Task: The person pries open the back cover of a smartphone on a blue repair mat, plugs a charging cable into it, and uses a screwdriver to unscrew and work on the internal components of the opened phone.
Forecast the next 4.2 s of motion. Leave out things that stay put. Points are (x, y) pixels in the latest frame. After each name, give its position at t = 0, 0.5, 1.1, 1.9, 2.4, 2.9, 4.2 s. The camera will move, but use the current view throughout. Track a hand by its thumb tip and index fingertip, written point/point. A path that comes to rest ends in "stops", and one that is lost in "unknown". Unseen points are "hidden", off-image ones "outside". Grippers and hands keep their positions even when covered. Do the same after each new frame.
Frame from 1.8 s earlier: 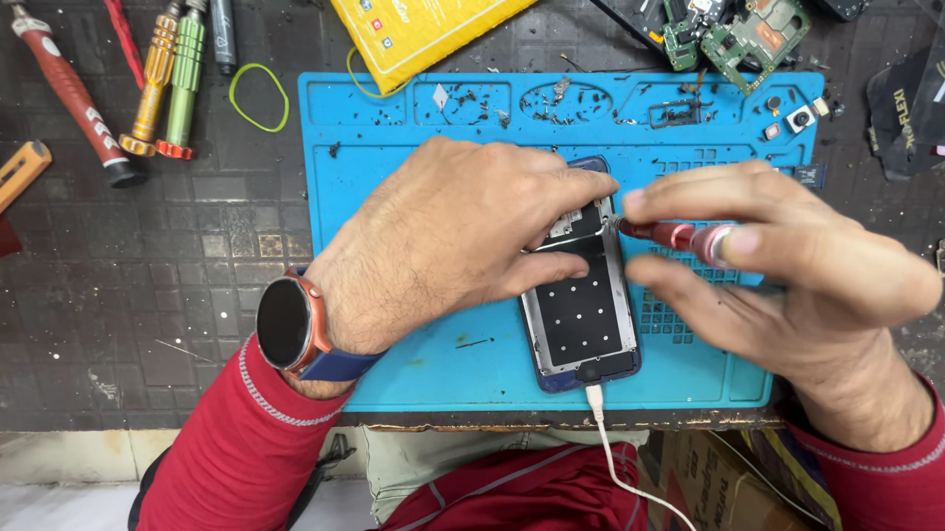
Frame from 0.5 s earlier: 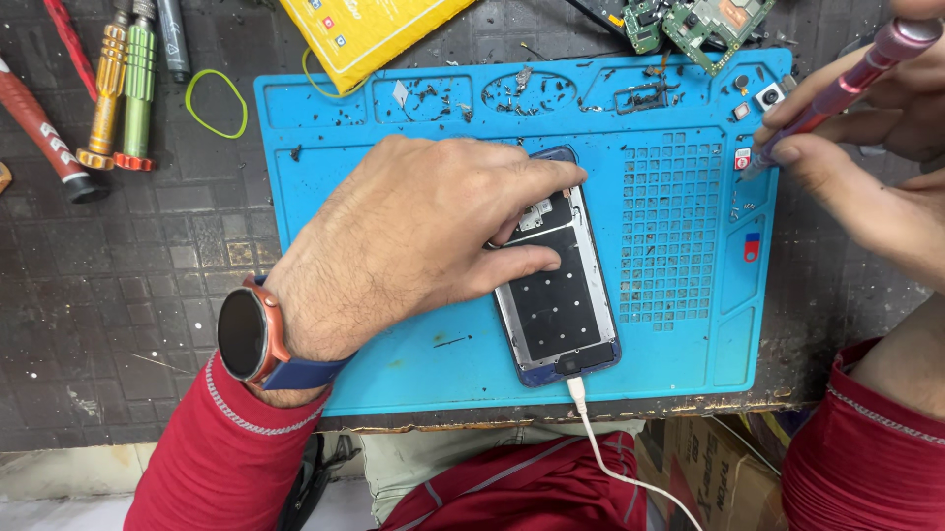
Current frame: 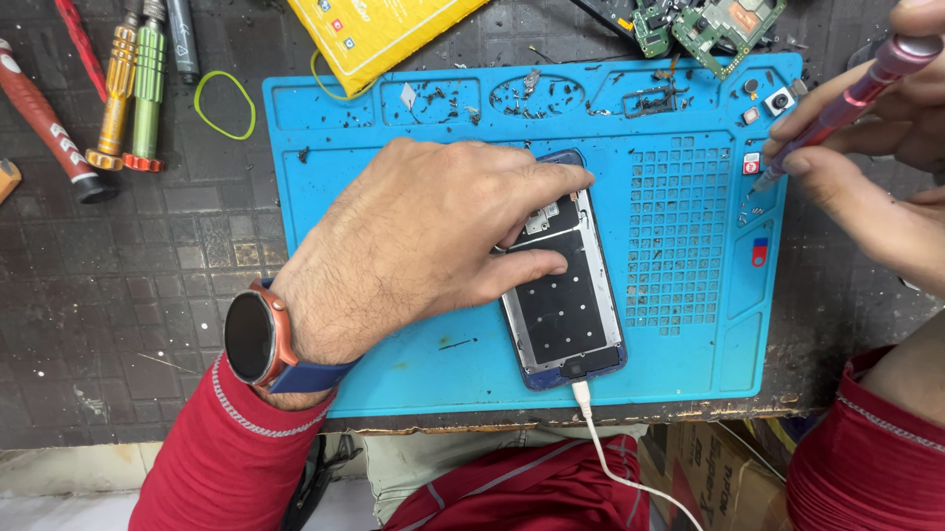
pink-red metal precision screwdriver: (836, 115) (749, 135) (673, 155) (613, 241) (596, 235) (585, 243) (589, 254)
left hand: (551, 269)/(572, 177) (539, 272)/(547, 158) (545, 276)/(542, 160) (546, 267)/(543, 165) stops
right hand: (803, 151)/(798, 126) (715, 169)/(787, 94) (635, 178)/(723, 107) (572, 251)/(680, 227) (586, 265)/(632, 229) (572, 278)/(623, 248) (551, 260)/(602, 241)

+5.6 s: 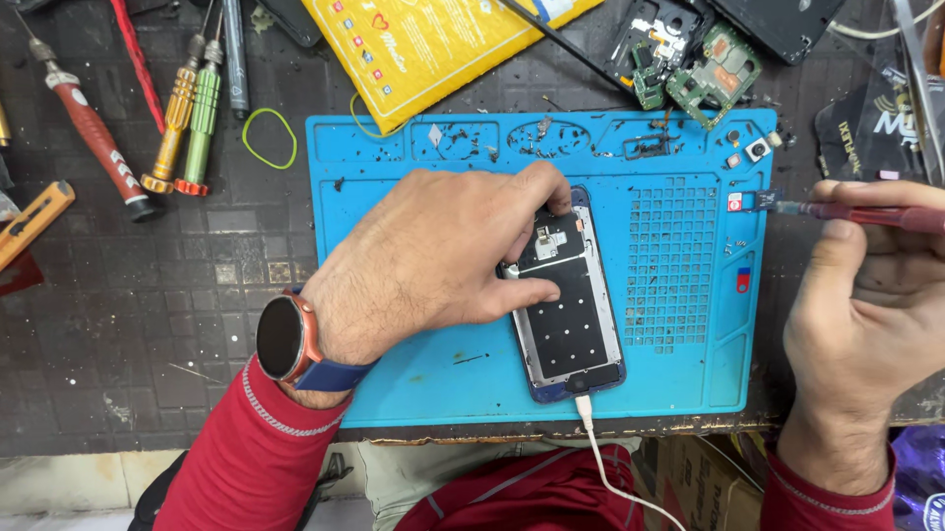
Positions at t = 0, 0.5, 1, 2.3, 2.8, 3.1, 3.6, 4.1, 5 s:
pink-red metal precision screwdriver: (864, 215) (853, 222) (730, 315) (719, 318) (725, 330) (732, 367) (685, 434) (691, 411) (683, 424)
left hand: (546, 295)/(547, 208) (545, 293)/(546, 206) (553, 298)/(567, 228) (554, 306)/(566, 234) stops
right hand: (842, 221)/(866, 213) (827, 229)/(847, 216) (698, 329)/(827, 267) (686, 329)/(800, 276) (685, 340)/(798, 300) (680, 371)/(807, 358) (660, 467)/(727, 478) (685, 449)/(760, 441) (662, 450)/(731, 465)

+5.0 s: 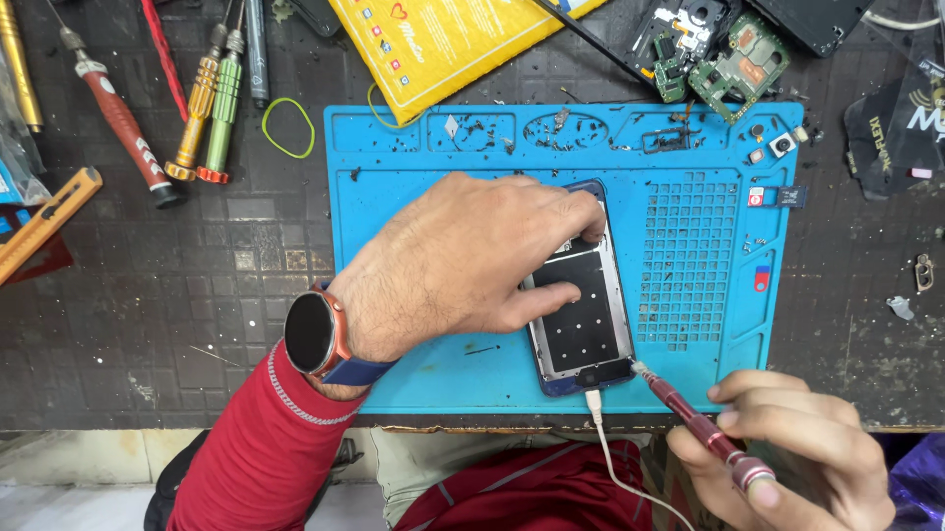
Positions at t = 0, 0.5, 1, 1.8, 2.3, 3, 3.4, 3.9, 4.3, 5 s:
pink-red metal precision screwdriver: (694, 422) (690, 419) (699, 412) (697, 422) (691, 420) (870, 216) (873, 237) (651, 148) (629, 150) (633, 153)
left hand: (565, 299)/(582, 232) (566, 301)/(580, 235) (566, 300)/(579, 235) (567, 300)/(581, 235) (567, 298)/(579, 238) (564, 295)/(575, 235) (565, 296)/(575, 236) (519, 305)/(461, 260) (514, 295)/(480, 257) (516, 293)/(477, 258)
right hand: (671, 447)/(742, 465) (669, 438)/(737, 462) (674, 423)/(740, 437) (657, 409)/(723, 427) (652, 396)/(678, 382) (833, 237)/(880, 223) (857, 244)/(886, 225) (613, 166)/(725, 68) (586, 168)/(678, 98) (592, 172)/(684, 99)

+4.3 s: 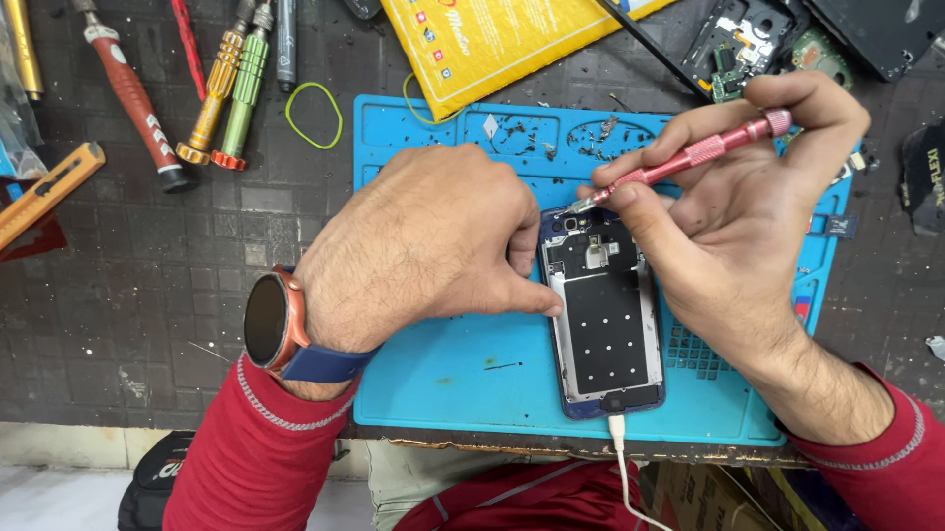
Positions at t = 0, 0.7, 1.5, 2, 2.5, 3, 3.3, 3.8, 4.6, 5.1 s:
pink-red metal precision screwdriver: (676, 165) (679, 168) (677, 171) (676, 175) (624, 202) (562, 234) (563, 250) (588, 241) (602, 217) (598, 224)
right hand: (624, 180)/(739, 113) (629, 185)/(746, 116) (628, 184)/(741, 122) (628, 191)/(741, 132) (599, 212)/(589, 179) (555, 248)/(603, 233) (539, 265)/(592, 252) (549, 249)/(603, 257) (567, 223)/(634, 211) (578, 237)/(640, 220)

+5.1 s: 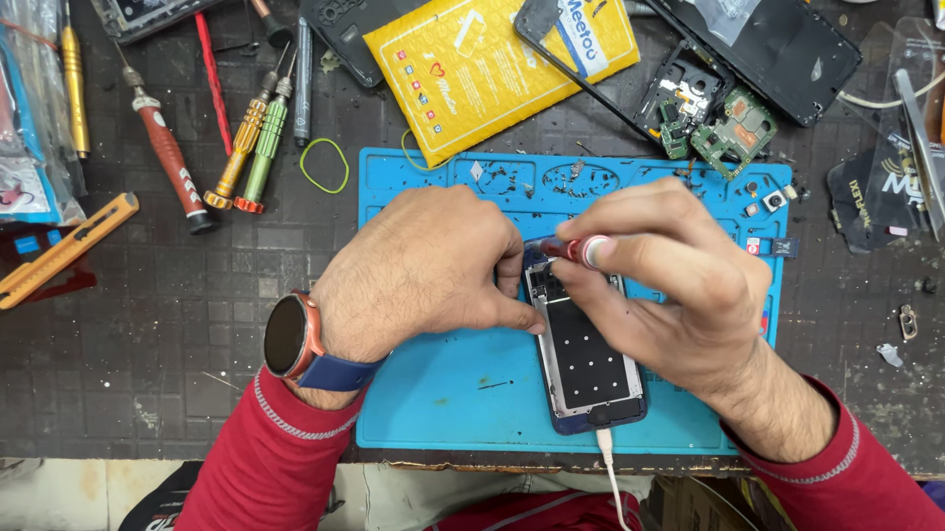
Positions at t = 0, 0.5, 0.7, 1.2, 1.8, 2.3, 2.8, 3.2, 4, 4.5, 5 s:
pink-red metal precision screwdriver: (571, 249) (567, 243) (578, 240) (791, 203) (759, 232) (817, 199) (698, 180) (696, 178) (700, 178) (698, 178) (705, 175)
left hand: (529, 332)/(489, 294) (530, 329)/(494, 291) (527, 329)/(491, 291) (527, 332)/(490, 292) (534, 336)/(489, 293) (553, 340)/(495, 296) (632, 307)/(620, 254) (621, 285)/(605, 267) (615, 282)/(609, 265) stops
right hand: (557, 262)/(604, 243) (563, 275)/(602, 248) (569, 250)/(597, 205) (794, 208)/(783, 138) (772, 235)/(742, 177) (810, 179)/(813, 149) (715, 166)/(762, 96) (715, 157)/(763, 92) (716, 162)/(767, 99) (706, 149)/(764, 97) (711, 157)/(771, 100)

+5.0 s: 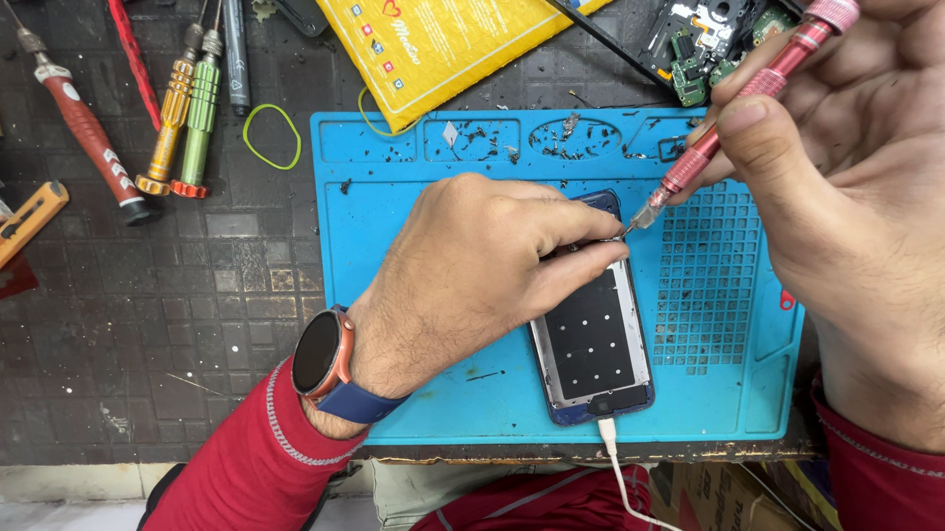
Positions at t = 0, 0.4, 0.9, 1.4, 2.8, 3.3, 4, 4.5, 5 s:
pink-red metal precision screwdriver: (727, 124) (780, 101) (755, 94) (720, 114) (678, 180) (662, 216) (644, 208) (647, 202) (652, 187)
opened blue smartphone: (588, 308) (583, 309) (583, 309) (582, 309) (584, 311) (585, 320) (586, 313) (587, 317) (590, 329)
left hand: (613, 262)/(606, 237) (599, 221)/(594, 198) (560, 200)/(553, 181) (562, 230)/(550, 215) (562, 229)/(549, 215) (583, 242)/(580, 229) (584, 218)/(582, 204) (592, 200)/(594, 192) (583, 215)/(591, 201)
right hand: (734, 101)/(814, 22) (884, 65)/(802, 87) (699, 117)/outside (674, 136)/(783, 35) (642, 211)/(664, 137) (623, 230)/(709, 210) (618, 228)/(700, 193) (624, 224)/(690, 188) (645, 215)/(713, 161)

